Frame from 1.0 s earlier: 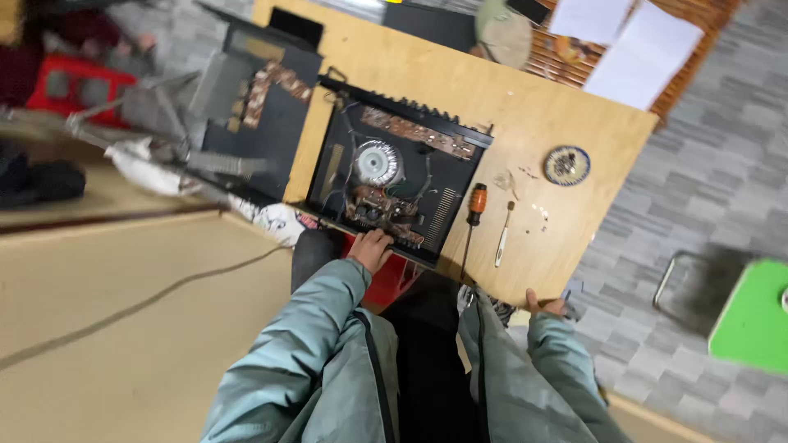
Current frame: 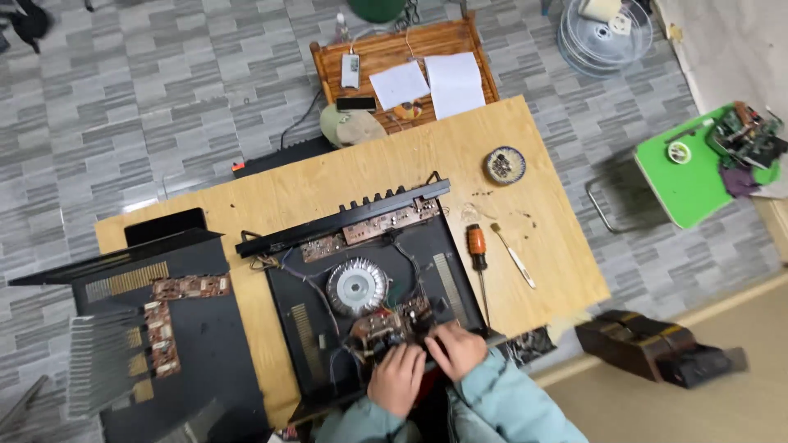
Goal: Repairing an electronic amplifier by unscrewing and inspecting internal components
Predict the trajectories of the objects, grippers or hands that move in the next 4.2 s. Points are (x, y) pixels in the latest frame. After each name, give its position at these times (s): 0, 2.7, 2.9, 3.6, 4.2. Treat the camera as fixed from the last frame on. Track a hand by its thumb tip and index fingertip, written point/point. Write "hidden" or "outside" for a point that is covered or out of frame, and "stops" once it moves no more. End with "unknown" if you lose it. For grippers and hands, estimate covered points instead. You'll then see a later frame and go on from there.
orange-handled screwdriver: (479, 266) (479, 266) (479, 266) (472, 272) (520, 263)
black ribbon cable with connector: hidden (331, 406) (331, 406) (334, 360) (339, 360)
left hand: (423, 356)/(419, 353) outside outside (335, 366)/(328, 363) (333, 378)/(329, 369)
right hand: (428, 339)/(433, 338) (528, 442)/(519, 410) (529, 354)/(520, 348) (466, 271)/(488, 268) (516, 268)/(516, 261)

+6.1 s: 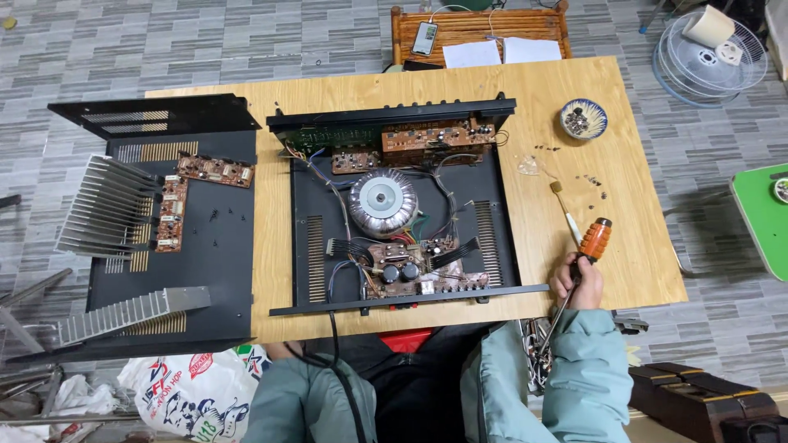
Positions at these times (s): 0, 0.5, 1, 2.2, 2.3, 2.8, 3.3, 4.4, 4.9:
orange-handled screwdriver: (582, 265) (572, 267) (568, 261) (557, 258) (559, 256) (562, 257) (561, 263) hidden (556, 257)
left hand: (286, 326)/(283, 316) (290, 339)/(280, 325) (300, 356)/(309, 354) (292, 347)/(300, 349) (294, 348)/(300, 350) (305, 348)/(306, 351) (301, 347)/(301, 340) (365, 366)/(344, 367) (336, 261)/(321, 241)
right hand: (583, 255)/(568, 257) (570, 256)/(558, 261) (565, 251)/(554, 255) (553, 244)/(549, 254) stops

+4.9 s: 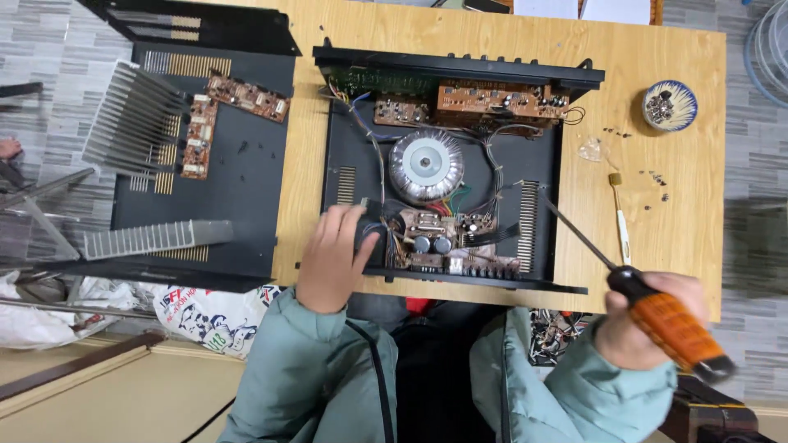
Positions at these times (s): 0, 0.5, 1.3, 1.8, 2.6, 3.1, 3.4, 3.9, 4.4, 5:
orange-handled screwdriver: (628, 283) (586, 233) (583, 237) (582, 240) (577, 236) stops
left hand: (378, 235)/(364, 210) (372, 221)/(375, 197) (362, 235)/(376, 215) (367, 231)/(377, 213) (364, 225)/(376, 214) (366, 225)/(376, 214) (363, 226)/(376, 215) (364, 227)/(379, 216) (360, 228)/(376, 222) (364, 230)/(378, 225)
right hand: (611, 294)/(653, 276) (578, 241)/(609, 234) (573, 241)/(598, 237) (567, 247)/(592, 239) (572, 244)/(588, 232) (573, 245)/(591, 235) (570, 244)/(589, 234) (563, 243)/(586, 233) (565, 239)/(585, 229) (570, 239)/(588, 229)

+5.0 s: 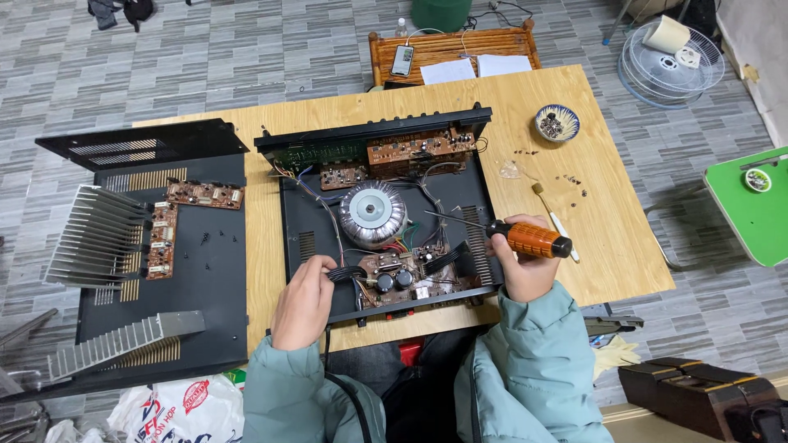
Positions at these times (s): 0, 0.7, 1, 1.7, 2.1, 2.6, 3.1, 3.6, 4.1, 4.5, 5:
left hand: (321, 275)/(334, 269) (334, 274)/(331, 285) (335, 275)/(331, 288) (343, 281)/(330, 282) (338, 276)/(332, 288) (339, 277)/(331, 288) (341, 275)/(335, 288) (343, 274)/(336, 287) (334, 275)/(335, 283) (319, 277)/(323, 263) (325, 274)/(323, 260)

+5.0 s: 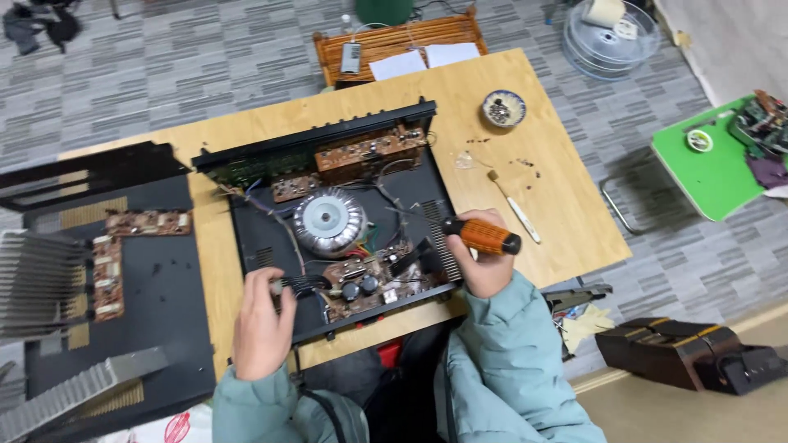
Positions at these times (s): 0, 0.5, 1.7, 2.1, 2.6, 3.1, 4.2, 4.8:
orange-handled screwdriver: (452, 226) (501, 233) (467, 210) (465, 209) (467, 209) (465, 209) (465, 210) (322, 254)
black ribbon cable with connector: (303, 283) (300, 283) (298, 281) (299, 279) (303, 279) (305, 282) (302, 284) (270, 292)
left hand: (286, 290)/(282, 276) (286, 297)/(287, 279) (288, 288)/(280, 278) (291, 287)/(279, 275) (278, 295)/(282, 272) (279, 294)/(284, 271) (281, 291)/(283, 275) (324, 317)/(308, 270)
right hand: (449, 235)/(460, 218) (500, 275)/(528, 236) (434, 265)/(465, 211) (434, 264)/(458, 217) (432, 267)/(458, 220) (430, 268)/(455, 220) (429, 270)/(455, 222) (319, 320)/(307, 297)

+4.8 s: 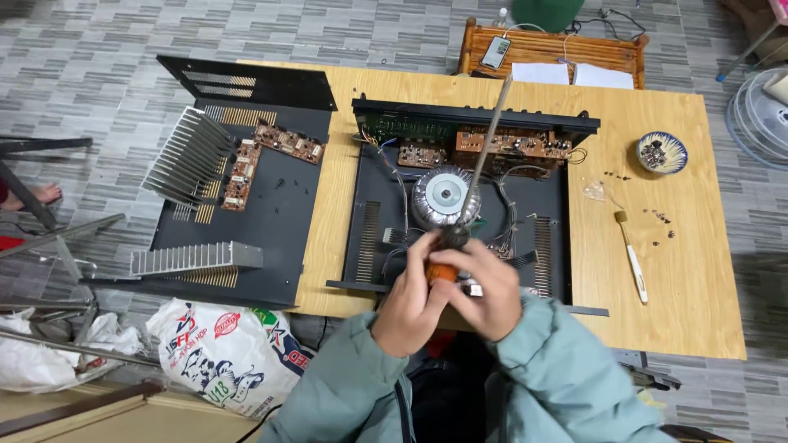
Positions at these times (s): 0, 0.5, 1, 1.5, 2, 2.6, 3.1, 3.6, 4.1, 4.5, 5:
orange-handled screwdriver: (461, 221) (657, 250) (619, 270) (619, 266) stops
white toothbrush: (632, 256) (632, 256) (632, 256) (632, 256) (632, 256) (632, 256) (633, 250) (630, 250) (711, 207) (428, 112) (421, 120)
left hand: (446, 277)/(437, 231) (418, 204)/(428, 185) (438, 128)/(429, 146) (425, 124)/(424, 141) (426, 122)/(427, 141) (415, 125)/(411, 134) (382, 127)/(394, 137) (375, 118)/(389, 131) (378, 136)/(385, 143) (395, 126)/(394, 146) (402, 133)/(385, 150)
right hand: (433, 279)/(432, 254) (648, 271)/(679, 274) (615, 284)/(638, 278) (616, 279)/(638, 276) (641, 279)/(651, 284) (655, 278)/(665, 287) (640, 269)/(653, 276) (628, 269)/(644, 270) (678, 232)/(693, 237) (428, 152)/(453, 147) (426, 159)/(445, 151)

